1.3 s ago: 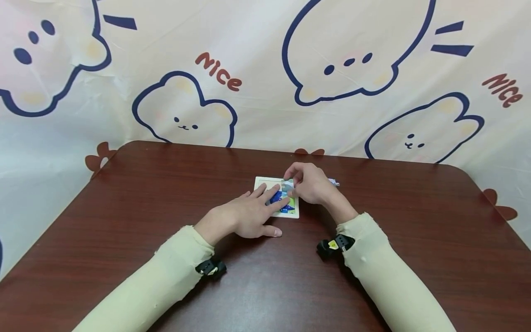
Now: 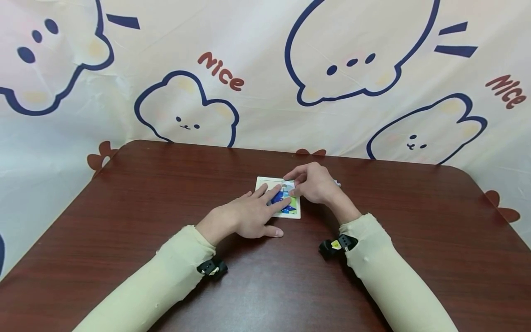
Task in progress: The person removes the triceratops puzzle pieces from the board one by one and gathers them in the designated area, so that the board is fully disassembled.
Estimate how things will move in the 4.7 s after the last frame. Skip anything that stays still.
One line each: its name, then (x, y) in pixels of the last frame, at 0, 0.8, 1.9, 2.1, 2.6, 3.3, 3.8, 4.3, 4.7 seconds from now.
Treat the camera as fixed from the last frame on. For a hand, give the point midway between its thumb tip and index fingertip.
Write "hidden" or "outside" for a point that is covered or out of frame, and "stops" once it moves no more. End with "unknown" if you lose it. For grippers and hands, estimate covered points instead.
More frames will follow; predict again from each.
pale blue and green corner puzzle piece: (289, 185) (289, 185) (319, 171) (330, 171) (344, 180) (350, 185) stops
right hand: (283, 186) (284, 184) (314, 170) (324, 170) (340, 176) (344, 183) (346, 185) (343, 180) (333, 173)

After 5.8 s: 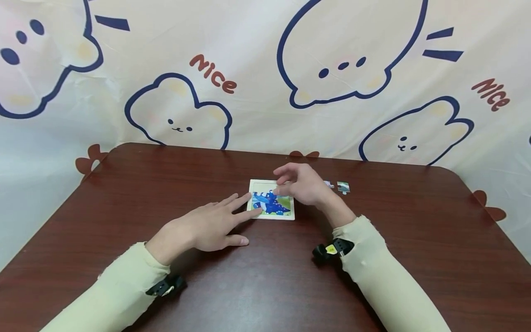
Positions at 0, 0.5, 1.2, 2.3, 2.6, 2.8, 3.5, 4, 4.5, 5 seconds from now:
light blue edge puzzle piece: (258, 197) (258, 197) (259, 197) (259, 196) (258, 196) (258, 195) (259, 195) (261, 192) (263, 184) (281, 177)
right hand: (269, 182) (257, 193) (253, 196) (254, 195) (254, 196) (253, 196) (253, 197) (254, 192) (258, 186) (276, 179)

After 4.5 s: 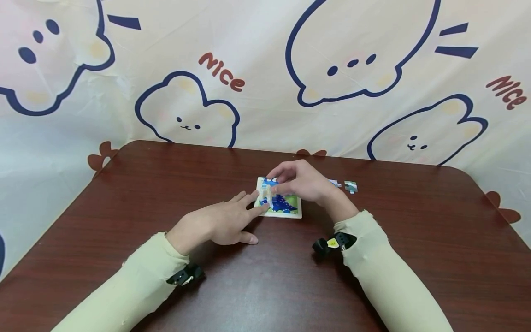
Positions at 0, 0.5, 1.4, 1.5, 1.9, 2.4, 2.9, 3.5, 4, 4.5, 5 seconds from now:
light blue edge puzzle piece: (270, 183) (288, 175) (310, 189) (312, 191) (312, 195) (313, 195) (312, 195) hidden hidden hidden hidden
right hand: (265, 184) (283, 177) (307, 188) (309, 190) (311, 197) (312, 197) (310, 192) (293, 188) (274, 192) stops

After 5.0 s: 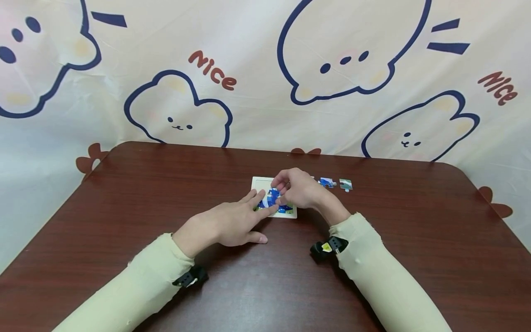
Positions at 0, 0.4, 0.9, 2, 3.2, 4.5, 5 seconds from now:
dark blue puzzle piece: (273, 195) (274, 194) (273, 193) (273, 193) (274, 192) (312, 187) (324, 193)
right hand: (269, 195) (269, 193) (268, 193) (267, 193) (268, 191) (310, 183) (322, 191)

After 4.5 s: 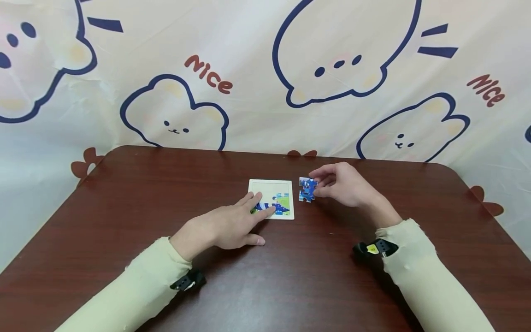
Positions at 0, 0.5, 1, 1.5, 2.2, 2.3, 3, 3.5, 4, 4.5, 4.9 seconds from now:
dark blue puzzle piece: (309, 188) (321, 194) (323, 198) (324, 198) (324, 198) (324, 198) (324, 198) hidden hidden hidden hidden
right hand: (306, 185) (318, 193) (320, 197) (321, 196) (319, 196) (319, 196) (320, 193) (302, 192) (278, 196) (275, 199) (274, 200)

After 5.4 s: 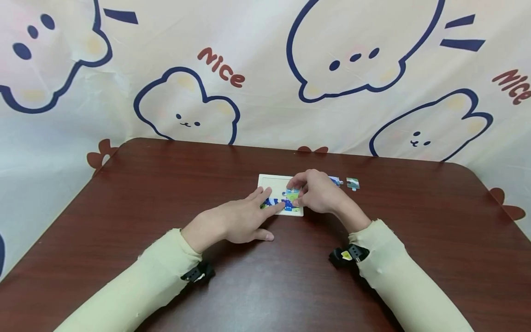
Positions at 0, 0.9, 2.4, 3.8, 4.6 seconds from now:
lime green and blue puzzle piece: (292, 195) (292, 193) (301, 186) (348, 192) (356, 197)
right hand: (286, 196) (286, 194) (296, 186) (343, 192) (350, 197)

